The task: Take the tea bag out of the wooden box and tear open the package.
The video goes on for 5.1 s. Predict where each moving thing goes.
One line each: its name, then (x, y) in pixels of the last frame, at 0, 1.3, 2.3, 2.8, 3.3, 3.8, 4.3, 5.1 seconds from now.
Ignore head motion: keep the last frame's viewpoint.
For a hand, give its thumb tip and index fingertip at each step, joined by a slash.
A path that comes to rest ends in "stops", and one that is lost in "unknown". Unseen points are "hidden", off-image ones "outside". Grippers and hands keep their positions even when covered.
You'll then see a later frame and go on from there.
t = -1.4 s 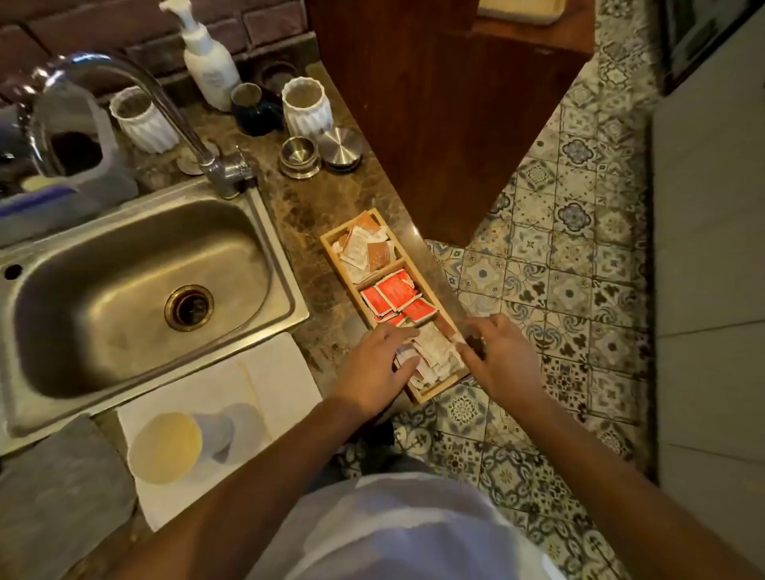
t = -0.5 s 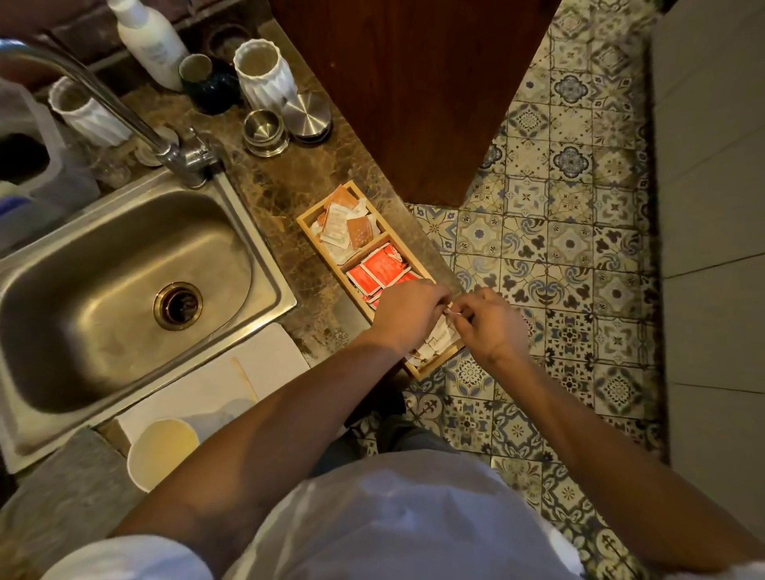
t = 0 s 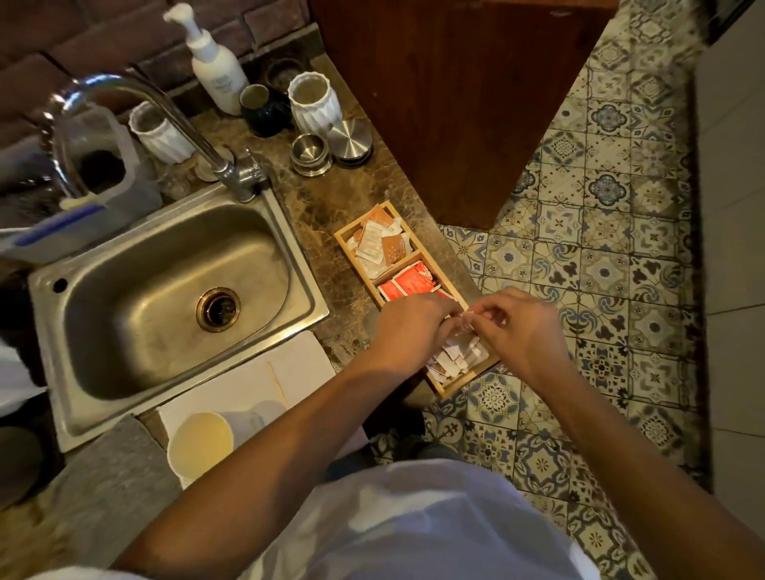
orange-brown tea packet: (461, 323) (55, 487) (47, 484) (73, 508) (102, 476) (97, 510) (101, 526) (93, 524)
left hand: (460, 314)/(461, 312) (20, 491)/(41, 493) outside/(10, 469) (7, 501)/(55, 484) (57, 475)/(73, 463) (54, 498)/(83, 491) (59, 515)/(102, 505) (74, 488)/(86, 515)
right hand: (468, 315)/(470, 313) outside (35, 490)/(38, 486) (54, 498)/(59, 494) (65, 478)/(96, 467) (86, 499)/(90, 504) (89, 499)/(87, 502) (73, 509)/(88, 501)

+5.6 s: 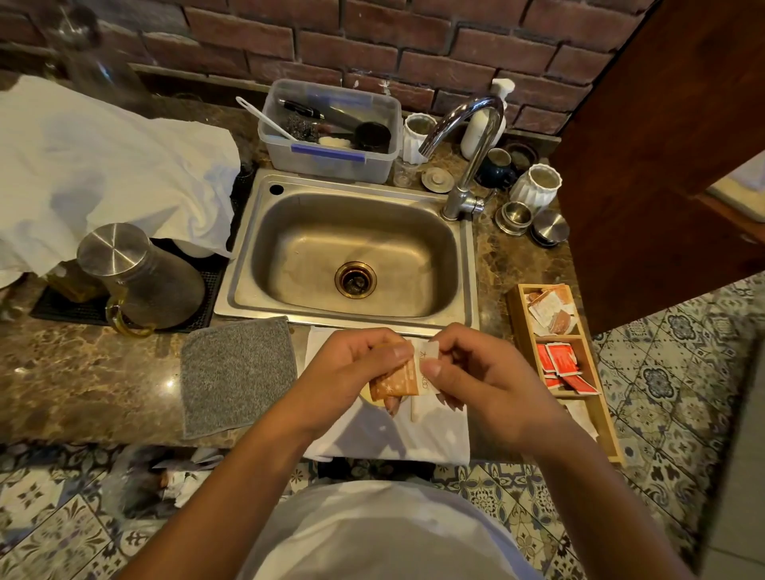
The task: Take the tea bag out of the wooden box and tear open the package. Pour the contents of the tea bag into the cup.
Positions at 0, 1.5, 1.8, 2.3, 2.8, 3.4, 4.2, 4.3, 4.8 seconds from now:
orange-brown tea packet: (396, 377) (390, 349) (388, 347) (355, 326) (377, 350) (383, 364) (381, 399) stops
torn white packet strip: hidden hidden (418, 349) (464, 333) (478, 396) (497, 395) stops
left hand: (416, 347)/(419, 368) (410, 354)/(419, 365) (410, 346)/(403, 372) (376, 329)/(371, 342) (375, 342)/(385, 374) (370, 351)/(387, 361) (373, 395)/(371, 420) stops
right hand: (425, 363)/(432, 374) (414, 367)/(414, 373) (414, 355)/(411, 359) (452, 339)/(446, 347) (479, 401)/(476, 413) (490, 394)/(504, 401) (384, 400)/(394, 427) (384, 401)/(397, 430) (385, 397)/(402, 433)

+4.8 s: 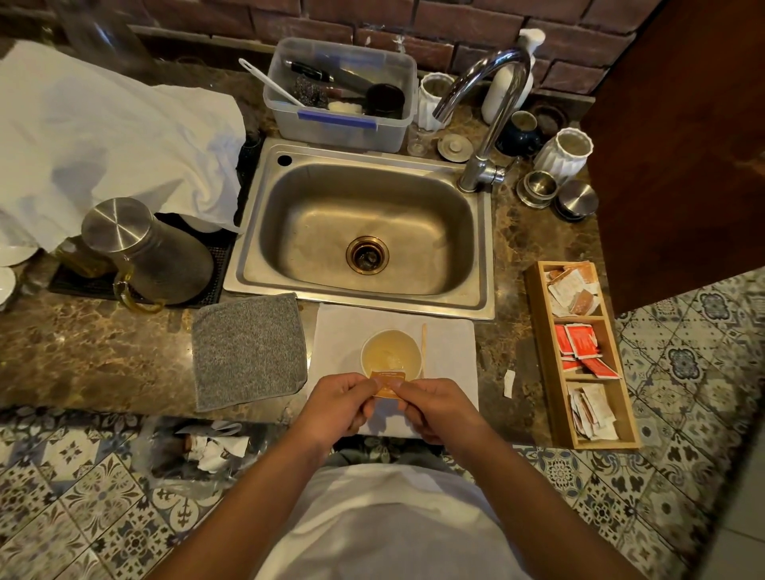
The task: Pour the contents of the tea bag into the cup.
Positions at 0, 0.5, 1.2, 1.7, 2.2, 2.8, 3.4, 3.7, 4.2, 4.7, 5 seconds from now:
orange-brown tea packet: (386, 384) (387, 381) (396, 377) (393, 376) (396, 376) (390, 383) (395, 387) (445, 376) (512, 389) (509, 395) (507, 394)
left hand: (379, 379)/(375, 403) (379, 372)/(381, 399) (387, 371)/(391, 401) (383, 373)/(385, 402) (388, 378)/(388, 404) (383, 387)/(388, 406) (387, 386)/(387, 409) (438, 381)/(434, 400) (502, 390)/(498, 403) (497, 393)/(489, 404) (499, 393)/(485, 402)
right hand: (392, 379)/(408, 416) (399, 372)/(406, 405) (407, 372)/(411, 394) (404, 367)/(408, 398) (408, 368)/(413, 393) (409, 383)/(411, 404) (402, 378)/(406, 395) (447, 383)/(457, 402) (518, 400)/(509, 419) (509, 406)/(505, 423) (509, 406)/(506, 424)

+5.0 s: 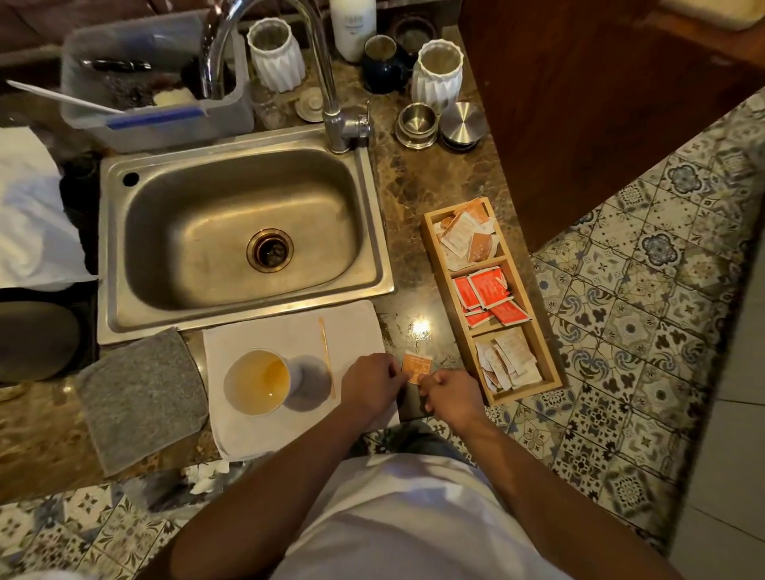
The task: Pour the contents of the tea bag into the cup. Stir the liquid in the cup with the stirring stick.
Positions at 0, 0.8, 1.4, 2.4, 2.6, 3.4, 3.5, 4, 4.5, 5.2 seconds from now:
orange-brown tea packet: (416, 368) (402, 372) (390, 375) stops
wooden stirring stick: (326, 355) (326, 355) (326, 355) (309, 346) (281, 377) (281, 385) (276, 380) (279, 376) (265, 373) (269, 372)
left hand: (410, 368)/(397, 382) (363, 351)/(363, 359) (224, 376)/(222, 388) (224, 383)/(226, 407) (230, 385)/(232, 407) (253, 390)/(253, 407) (248, 387)/(249, 405) (240, 384)/(243, 405) (235, 383)/(241, 404) (233, 381)/(241, 405)
right hand: (424, 378)/(422, 398) (404, 357)/(405, 375) (315, 377)/(337, 364) (320, 385)/(324, 393) (309, 403)/(313, 411) (272, 381)/(281, 378) (266, 377)/(275, 368) (294, 386)/(302, 372) (256, 363)/(268, 350) (268, 362)/(278, 359)

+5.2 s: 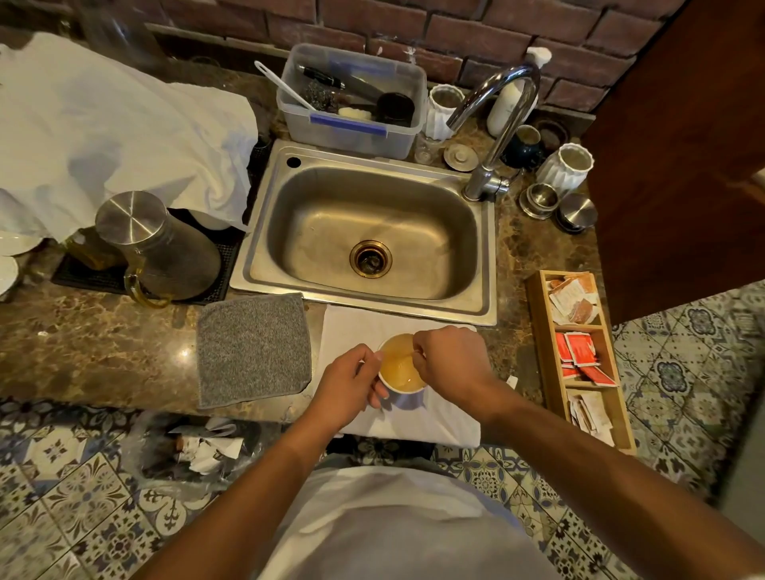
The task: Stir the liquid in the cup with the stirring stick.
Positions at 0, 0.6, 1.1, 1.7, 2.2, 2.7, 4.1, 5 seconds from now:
wooden stirring stick: (406, 356) (406, 358) (402, 357) (403, 357) (398, 360) (401, 371) (405, 359) (449, 361)
right hand: (415, 346)/(417, 347) (409, 349)/(413, 345) (403, 346)/(406, 347) (407, 350)/(412, 342) (400, 347)/(401, 344) (405, 361)/(409, 364) (408, 361)/(414, 348) (482, 362)/(480, 376)

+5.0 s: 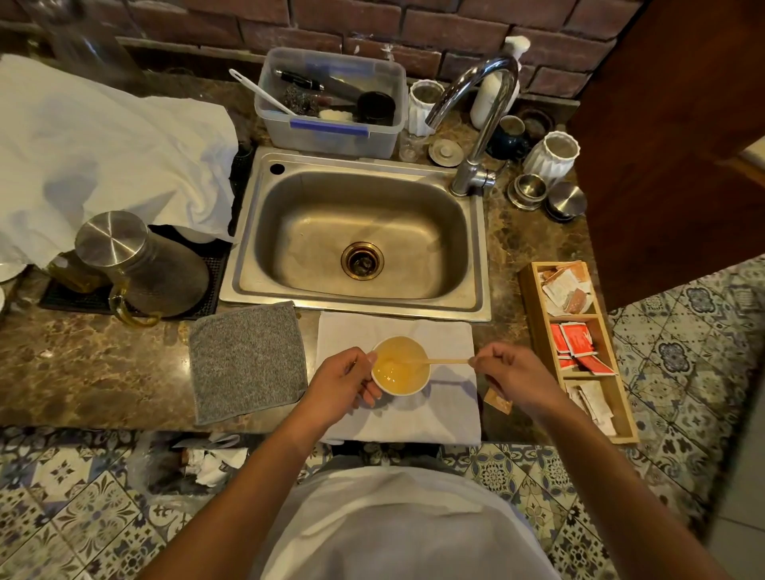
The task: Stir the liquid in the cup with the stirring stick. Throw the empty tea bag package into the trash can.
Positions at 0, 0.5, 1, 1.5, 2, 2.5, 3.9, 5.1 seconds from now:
orange-brown tea packet: (498, 399) (498, 399) (498, 399) (498, 399) (498, 399) (498, 399) (523, 396) (551, 328)
torn white packet strip: (509, 377) (509, 377) (509, 377) (509, 377) (509, 377) (509, 377) hidden (515, 303)
wooden stirring stick: (442, 361) (464, 368) (479, 354) (444, 370) (443, 370) (449, 374) (526, 363) (526, 363)
left hand: (375, 355)/(372, 380) (372, 355)/(369, 379) (368, 356)/(368, 380) (369, 356)/(369, 380) (370, 357)/(370, 380) (372, 357)/(368, 379) (513, 378)/(517, 367) (502, 297)/(500, 298)
right hand: (475, 361)/(474, 375) (490, 372)/(484, 389) (484, 385)/(473, 393) (446, 401)/(446, 416) (442, 396)/(449, 417) (444, 391)/(454, 422) (515, 399)/(525, 389) (535, 339)/(529, 349)

